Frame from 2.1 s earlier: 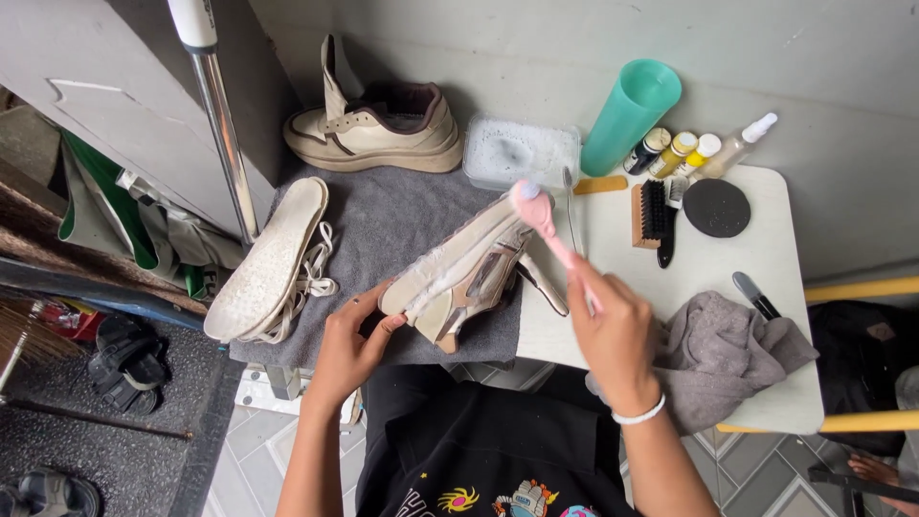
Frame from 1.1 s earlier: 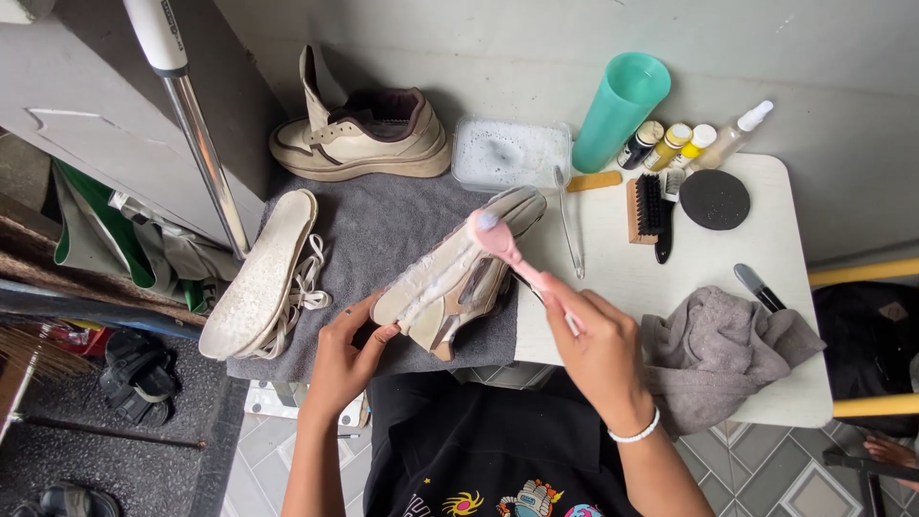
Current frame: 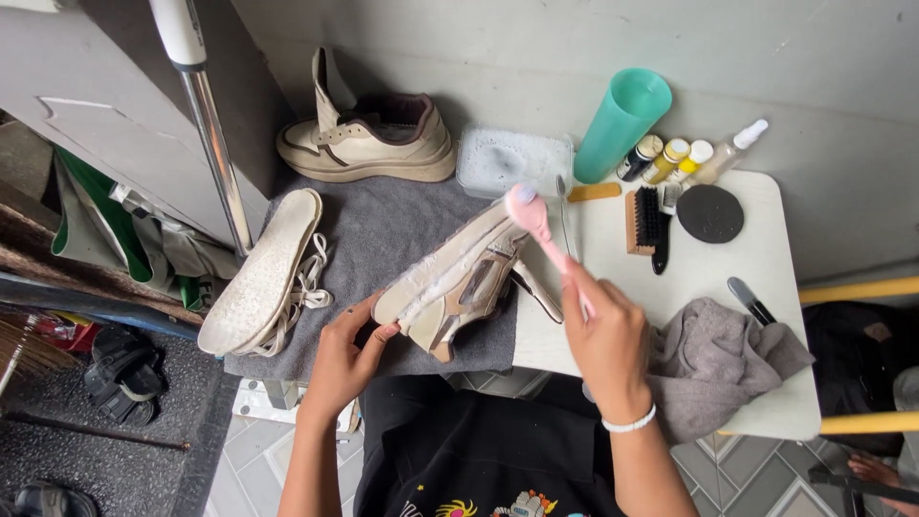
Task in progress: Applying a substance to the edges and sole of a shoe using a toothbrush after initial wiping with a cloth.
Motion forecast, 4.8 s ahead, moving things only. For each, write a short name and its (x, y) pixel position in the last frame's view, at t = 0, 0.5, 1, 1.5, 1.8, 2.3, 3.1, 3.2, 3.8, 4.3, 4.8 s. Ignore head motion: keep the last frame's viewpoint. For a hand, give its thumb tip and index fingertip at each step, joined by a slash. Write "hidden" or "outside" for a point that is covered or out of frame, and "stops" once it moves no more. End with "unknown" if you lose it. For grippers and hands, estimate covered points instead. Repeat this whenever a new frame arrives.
pink toothbrush: (550, 247) (536, 254) (498, 294) (480, 330) (510, 304) (513, 287) (574, 244) (565, 246) (508, 295) (491, 328) (487, 351)
right hand: (566, 287)/(559, 266) (549, 294)/(544, 273) (531, 321)/(523, 292) (524, 353)/(518, 329) (538, 333)/(532, 306) (546, 313)/(537, 294) (588, 280)/(581, 260) (580, 285)/(573, 264) (532, 336)/(524, 313) (529, 353)/(513, 332) (533, 362)/(516, 338)

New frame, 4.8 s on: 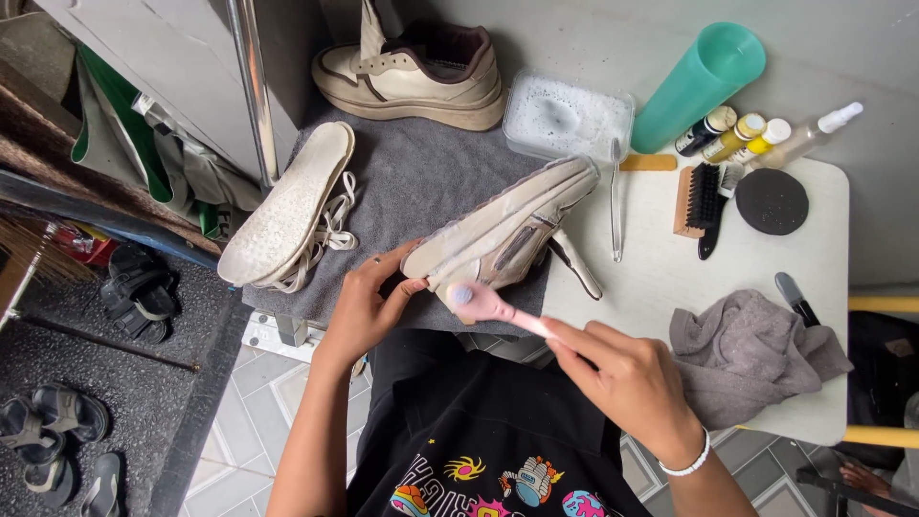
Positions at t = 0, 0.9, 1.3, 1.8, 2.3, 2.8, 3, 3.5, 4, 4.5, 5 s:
pink toothbrush: (517, 317) (532, 304) (546, 295) (684, 194) (608, 122) (601, 130) (598, 129) (609, 123) (611, 137) (600, 155) (632, 137)
right hand: (564, 335)/(551, 308) (584, 312)/(560, 293) (591, 307)/(570, 286) (704, 233)/(708, 211) (641, 138)/(626, 131) (622, 141)/(611, 137) (621, 142)/(609, 137) (639, 141)/(627, 132) (632, 168)/(624, 151) (618, 195)/(618, 173) (651, 179)/(646, 155)

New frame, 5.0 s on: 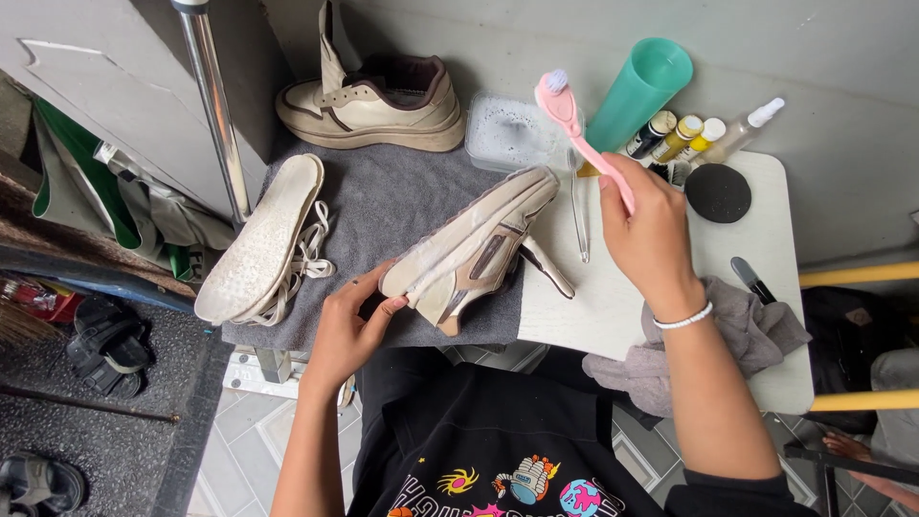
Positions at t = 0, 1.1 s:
pink toothbrush: (584, 145) (540, 249)
right hand: (605, 182)/(599, 160) (561, 287)/(550, 269)

